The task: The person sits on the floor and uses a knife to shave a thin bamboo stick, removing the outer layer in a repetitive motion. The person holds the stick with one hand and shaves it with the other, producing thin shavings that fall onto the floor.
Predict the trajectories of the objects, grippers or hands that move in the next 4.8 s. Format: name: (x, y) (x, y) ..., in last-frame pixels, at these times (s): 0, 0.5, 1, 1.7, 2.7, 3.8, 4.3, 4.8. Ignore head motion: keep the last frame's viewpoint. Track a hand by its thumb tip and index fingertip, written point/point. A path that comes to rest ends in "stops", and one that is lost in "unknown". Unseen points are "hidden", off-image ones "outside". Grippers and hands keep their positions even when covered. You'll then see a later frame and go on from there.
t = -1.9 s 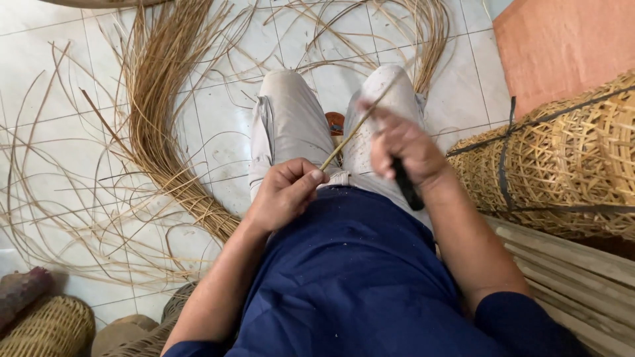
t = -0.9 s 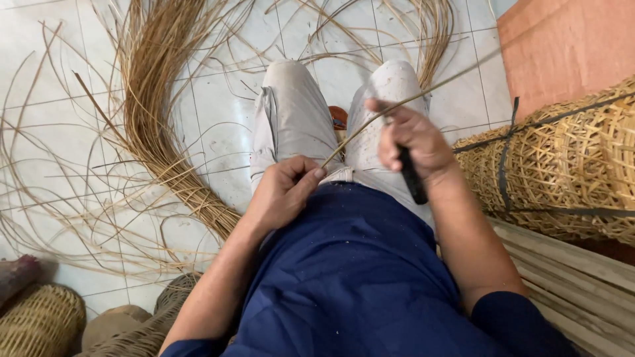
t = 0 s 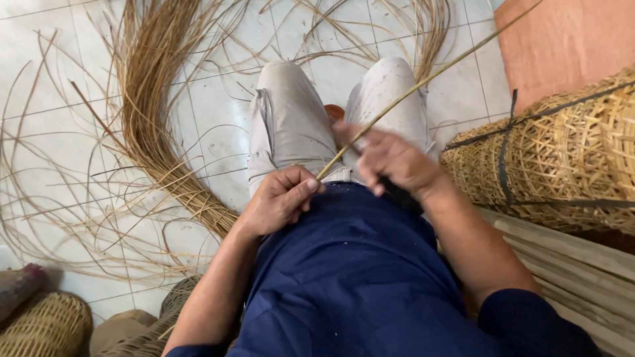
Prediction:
black-handled knife: (357, 154) (333, 156) (343, 155) (326, 168) (322, 165) (322, 173) (369, 122) (330, 156)
thin bamboo stick: (422, 83) (444, 118) (404, 96) (415, 98) (407, 97) (404, 94) (390, 91) (394, 90)
left hand: (312, 181)/(317, 190) (338, 163)/(347, 160) (327, 170)/(337, 165) (340, 177)/(343, 180) (333, 173)/(331, 177) (327, 162)/(324, 189) (322, 166)/(323, 164) (318, 164)/(322, 164)
right hand: (361, 164)/(339, 131) (346, 171)/(328, 142) (350, 175)/(335, 130) (338, 185)/(322, 137) (334, 187)/(319, 136) (334, 189)/(309, 155) (371, 139)/(356, 102) (339, 171)/(316, 140)

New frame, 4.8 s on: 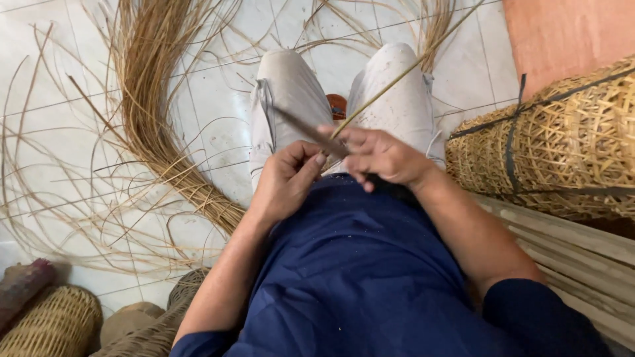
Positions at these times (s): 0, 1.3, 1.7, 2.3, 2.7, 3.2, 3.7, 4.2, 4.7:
black-handled knife: (334, 148) (365, 131) (399, 91) (331, 153) (331, 158) (328, 153) (324, 152) (319, 158) (318, 161)
thin bamboo stick: (400, 77) (391, 72) (376, 83) (374, 75) (377, 86) (369, 73) (386, 78) (373, 80) (395, 84)
left hand: (321, 155)/(326, 156) (316, 165)/(320, 173) (310, 168)/(315, 175) (321, 165)/(326, 164) (327, 168)/(331, 167) (347, 161)/(345, 167) (330, 160)/(330, 169) (333, 163)/(337, 165) (332, 167)/(329, 169)
right hand: (343, 163)/(320, 131) (372, 136)/(350, 112) (396, 97)/(381, 65) (344, 169)/(320, 138) (348, 177)/(324, 149) (340, 170)/(319, 133) (337, 170)/(320, 129) (335, 175)/(314, 125) (332, 177)/(312, 137)

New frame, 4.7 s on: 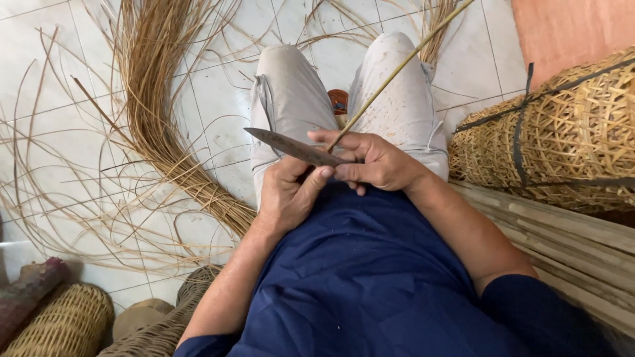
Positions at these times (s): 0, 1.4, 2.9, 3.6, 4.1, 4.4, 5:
black-handled knife: (317, 158) (322, 163) (322, 157) (348, 133) (318, 166) (323, 169) (323, 155)
thin bamboo stick: (393, 75) (389, 91) (394, 89) (375, 70) (394, 70) (405, 71) (425, 66)
left hand: (331, 163)/(329, 165) (330, 157)/(331, 180) (317, 159)/(318, 164) (314, 158)/(327, 162) (318, 161)/(328, 173) (323, 160)/(329, 169) (325, 157)/(325, 158)
right hand: (332, 173)/(310, 133) (346, 180)/(319, 147) (341, 174)/(314, 139) (360, 148)/(338, 112) (344, 181)/(315, 147) (346, 184)/(317, 148) (341, 168)/(315, 138)

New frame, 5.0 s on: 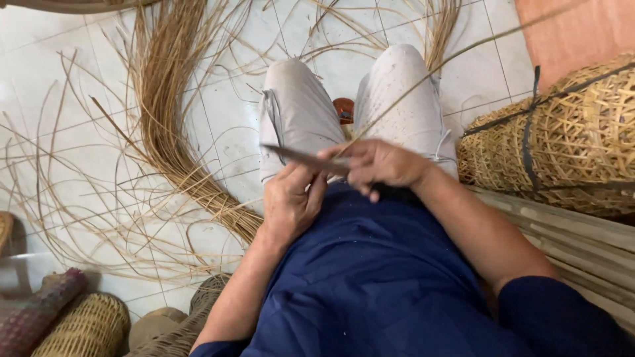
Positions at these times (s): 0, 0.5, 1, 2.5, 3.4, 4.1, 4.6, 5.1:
black-handled knife: (328, 167) (362, 135) (343, 151) (382, 113) (330, 176) (381, 113) (376, 120) (335, 169)
thin bamboo stick: (427, 77) (375, 78) (379, 84) (395, 101) (399, 89) (395, 88) (381, 88) (383, 90)
left hand: (331, 168)/(331, 170) (324, 161)/(336, 162) (326, 168)/(333, 176) (330, 173)/(331, 170) (328, 172)/(330, 193) (326, 176)/(332, 173) (334, 171)/(341, 170) (330, 169)/(336, 177)
right hand: (347, 179)/(321, 150) (366, 140)/(342, 109) (358, 164)/(332, 135) (388, 131)/(374, 85) (349, 189)/(324, 158) (386, 128)/(371, 88) (384, 136)/(368, 104) (355, 184)/(328, 149)

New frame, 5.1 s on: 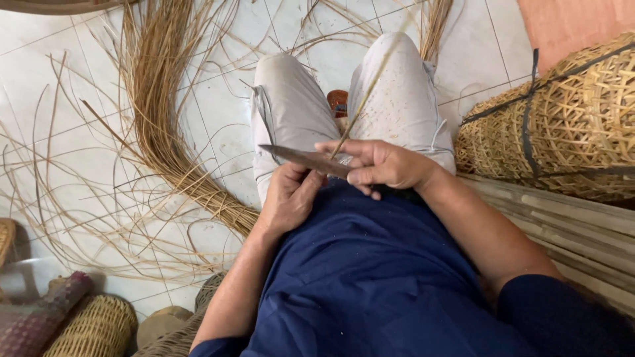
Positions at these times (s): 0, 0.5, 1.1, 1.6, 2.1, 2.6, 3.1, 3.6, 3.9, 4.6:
black-handled knife: (328, 167) (325, 159) (353, 124) (372, 116) (335, 148) (356, 144) (361, 136) (335, 154) (321, 166) (334, 164)
right hand: (349, 181)/(320, 147) (339, 182)/(319, 144) (359, 146)/(337, 111) (377, 136)/(354, 102) (343, 166)/(330, 155) (363, 153)/(333, 121) (365, 149)/(334, 116) (355, 173)/(328, 144) (343, 185)/(314, 154) (351, 180)/(319, 152)

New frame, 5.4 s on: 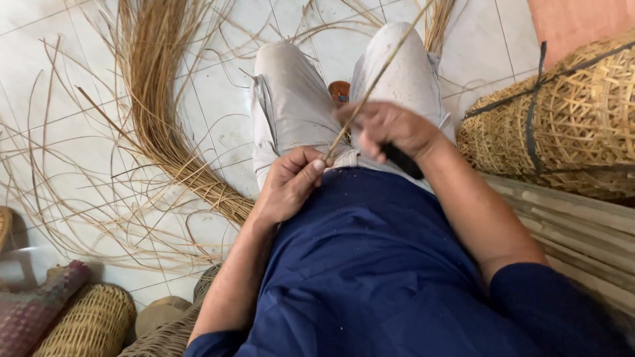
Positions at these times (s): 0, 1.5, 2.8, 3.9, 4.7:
black-handled knife: (359, 129) (338, 131) (310, 146) stops
thin bamboo stick: (379, 75) (374, 71) (370, 76) (357, 80) (364, 76)
left hand: (321, 160)/(327, 165) (329, 154)/(335, 157) (326, 151)/(324, 161) (330, 149)/(337, 151) (327, 151)/(332, 154)
right hand: (363, 134)/(334, 102) (356, 148)/(329, 120) (332, 163)/(314, 120) (330, 168)/(312, 124) (334, 158)/(315, 119)

